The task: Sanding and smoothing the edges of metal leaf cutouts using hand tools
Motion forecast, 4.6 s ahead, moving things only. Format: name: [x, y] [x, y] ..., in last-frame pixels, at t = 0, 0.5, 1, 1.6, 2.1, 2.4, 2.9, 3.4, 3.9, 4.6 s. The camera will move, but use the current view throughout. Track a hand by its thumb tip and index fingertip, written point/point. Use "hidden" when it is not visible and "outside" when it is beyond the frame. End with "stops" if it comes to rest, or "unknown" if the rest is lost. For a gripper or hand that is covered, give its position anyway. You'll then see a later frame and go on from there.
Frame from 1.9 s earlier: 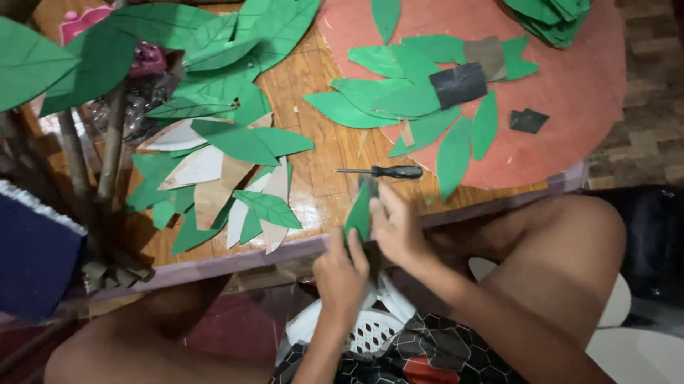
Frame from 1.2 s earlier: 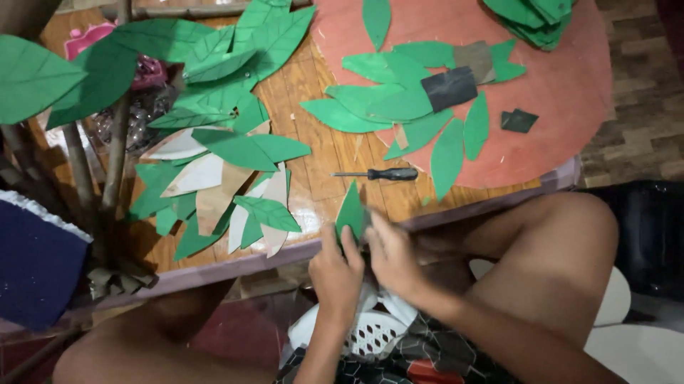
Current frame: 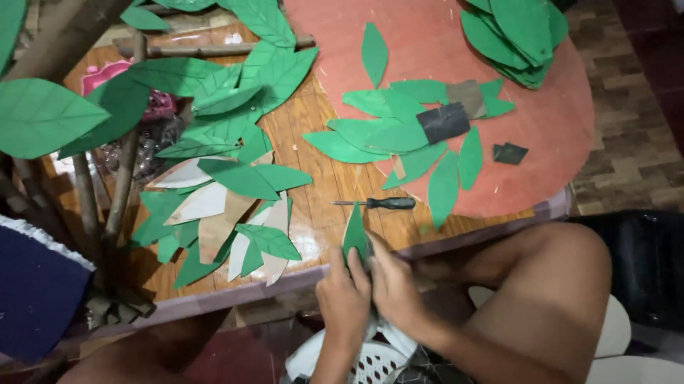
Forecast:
green leaf cutout: [355, 239] [360, 239] [346, 227] [326, 225] [337, 259] [335, 264] [347, 278] [353, 284] [351, 282] [336, 285]
small dark sandpaper piece: [370, 247] [369, 214] [363, 238] [357, 247] [365, 229] [352, 244] [382, 218] [386, 229] [396, 209] [342, 256]
left hand: [354, 257]/[349, 259] [357, 255]/[357, 262] [348, 247]/[342, 251] [325, 239]/[322, 235] [331, 248]/[335, 251] [331, 252]/[329, 263] [342, 274]/[352, 267] [348, 281]/[370, 260] [349, 269]/[360, 272] [341, 257]/[342, 278]
right hand: [373, 266]/[365, 232] [376, 238]/[370, 201] [366, 257]/[356, 225] [362, 263]/[350, 232] [377, 238]/[358, 218] [359, 239]/[335, 223] [374, 236]/[365, 202] [370, 244]/[374, 233] [398, 200]/[392, 198] [367, 248]/[334, 244]

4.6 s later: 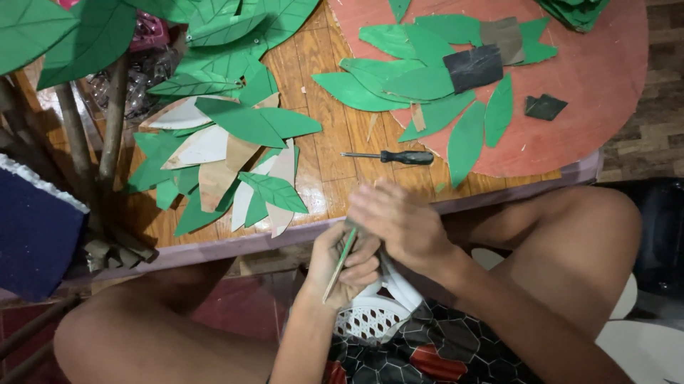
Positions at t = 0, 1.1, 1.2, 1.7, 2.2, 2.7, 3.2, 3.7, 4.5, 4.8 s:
green leaf cutout: [345, 252] [356, 245] [357, 243] [358, 242] [354, 242] [349, 227] [352, 215] [351, 230] [353, 220] [348, 224]
small dark sandpaper piece: [356, 223] [362, 200] [370, 195] [389, 185] [345, 235] [347, 225] [349, 216] [346, 233] [341, 265] [336, 272]
left hand: [352, 224]/[352, 245] [356, 219]/[358, 244] [358, 217]/[358, 244] [357, 215]/[356, 240] [341, 209]/[346, 230] [340, 200]/[344, 221] [341, 196]/[345, 216] [344, 201]/[346, 220] [352, 204]/[350, 235] [350, 198]/[349, 227]
right hand: [384, 216]/[347, 210] [387, 201]/[354, 191] [393, 198]/[364, 186] [391, 187]/[379, 178] [351, 250]/[340, 226] [368, 250]/[350, 223] [353, 248]/[346, 204] [355, 243]/[341, 208] [356, 275]/[333, 272] [352, 288]/[330, 278]

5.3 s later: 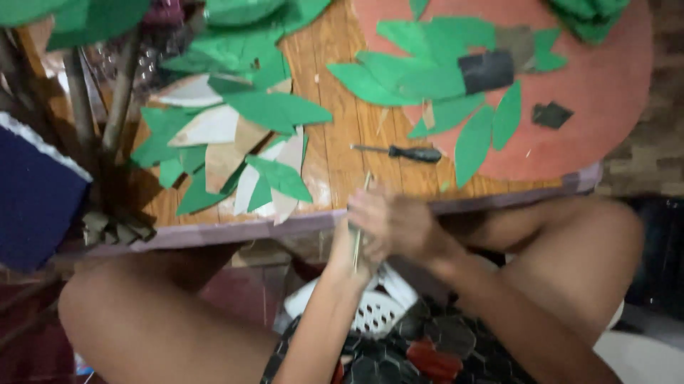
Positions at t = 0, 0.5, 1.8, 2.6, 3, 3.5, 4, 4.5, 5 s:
green leaf cutout: [360, 226] [363, 232] [355, 228] [362, 227] [364, 239] [369, 233] [386, 247] [392, 241] [390, 234]
small dark sandpaper piece: [356, 224] hidden hidden hidden [425, 169] [423, 196] [427, 184] [443, 190] [439, 172]
left hand: [369, 195]/[367, 224] [371, 197]/[368, 225] [363, 200]/[359, 226] [362, 203]/[369, 225] [351, 206]/[372, 230] [362, 205]/[375, 215] [386, 214]/[400, 238] [381, 209]/[392, 230] [388, 214]/[411, 225]
right hand: [376, 226]/[348, 216] [381, 216]/[369, 214] [357, 233]/[349, 212] [377, 240]/[346, 245] [440, 182]/[426, 162] [397, 233]/[402, 193] [393, 213]/[408, 165] [424, 182]/[407, 190] [431, 184]/[419, 141]

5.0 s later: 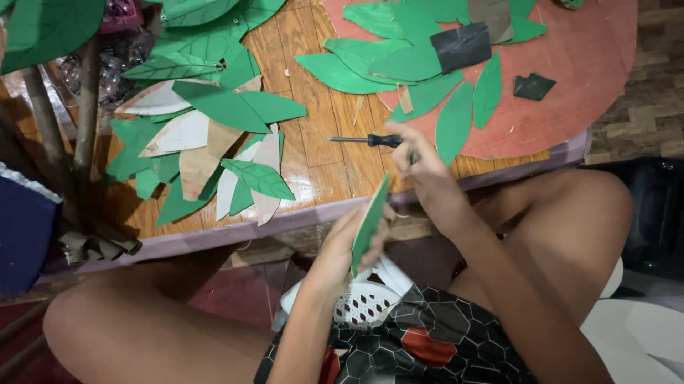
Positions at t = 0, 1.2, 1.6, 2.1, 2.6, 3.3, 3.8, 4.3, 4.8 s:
green leaf cutout: [370, 224] [349, 232] [348, 232] [354, 230] [340, 218] [336, 201] [326, 205] [339, 207] [328, 207]
small dark sandpaper piece: [411, 156] [351, 201] [355, 195] [375, 184] [368, 181] [356, 191] [358, 191] [365, 204] [358, 198]
left hand: [365, 204]/[390, 212] [351, 203]/[362, 217] [347, 191]/[356, 218] [349, 195]/[360, 220] [319, 188]/[347, 203] [354, 197]/[349, 183] [339, 195]/[338, 201] [355, 194]/[356, 199] [345, 195]/[345, 196]
right hand: [403, 169]/[389, 125] [364, 188]/[338, 181] [370, 182]/[341, 172] [365, 190]/[374, 170] [374, 182]/[373, 163] [357, 211]/[360, 183] [381, 179]/[384, 161] [376, 198]/[373, 203] [373, 192]/[363, 181]

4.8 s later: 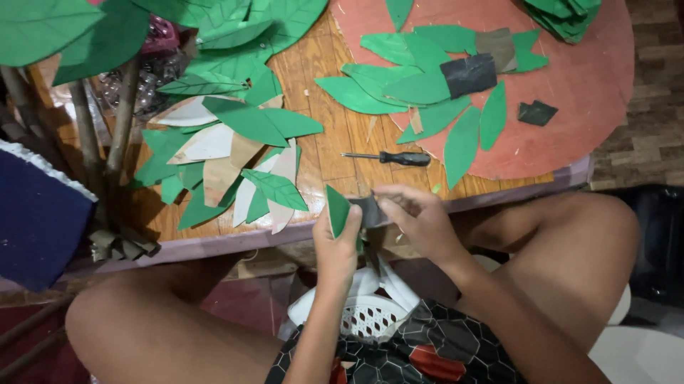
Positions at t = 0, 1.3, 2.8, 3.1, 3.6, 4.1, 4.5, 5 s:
green leaf cutout: [340, 219] [347, 219] [357, 227] [364, 228] [357, 241] [355, 248] [359, 242] [353, 252]
small dark sandpaper piece: [369, 211] [370, 208] [389, 188] [361, 204] [362, 204] [358, 224] [367, 216] [352, 241]
left hand: [357, 207]/[357, 208] [367, 214]/[364, 195] [355, 219]/[369, 231] [356, 219]/[374, 234] [359, 215]/[370, 224] [354, 215]/[363, 224] [351, 210]/[365, 226] [347, 208]/[361, 233]
right hand: [384, 206]/[374, 195] [375, 212]/[380, 204] [399, 183]/[378, 172] [380, 199]/[353, 188] [373, 230]/[357, 187] [368, 238]/[354, 214] [374, 210]/[360, 192] [354, 252]/[347, 229]

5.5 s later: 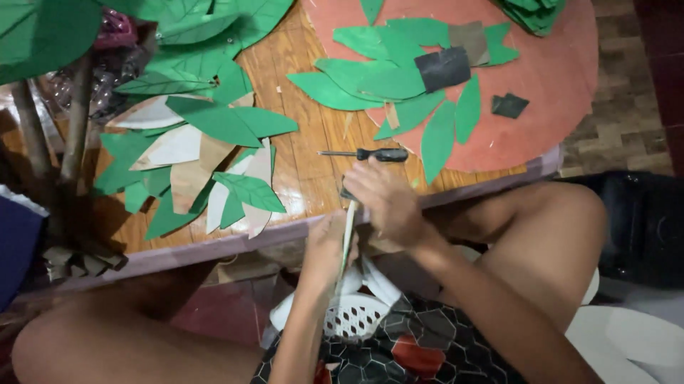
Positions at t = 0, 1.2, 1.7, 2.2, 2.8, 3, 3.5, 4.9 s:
green leaf cutout: [346, 241] [346, 241] [341, 253] [341, 259] [346, 257] [351, 249] [343, 256] [347, 250]
small dark sandpaper piece: [348, 192] [347, 193] hidden hidden hidden [352, 196] [341, 263] hidden
right hand: [369, 202]/[343, 182] [372, 186]/[343, 175] [355, 247]/[334, 224] [352, 249]/[333, 231] [355, 227]/[339, 212] [366, 200]/[343, 187] [362, 264]/[335, 258] [354, 201]/[337, 179]

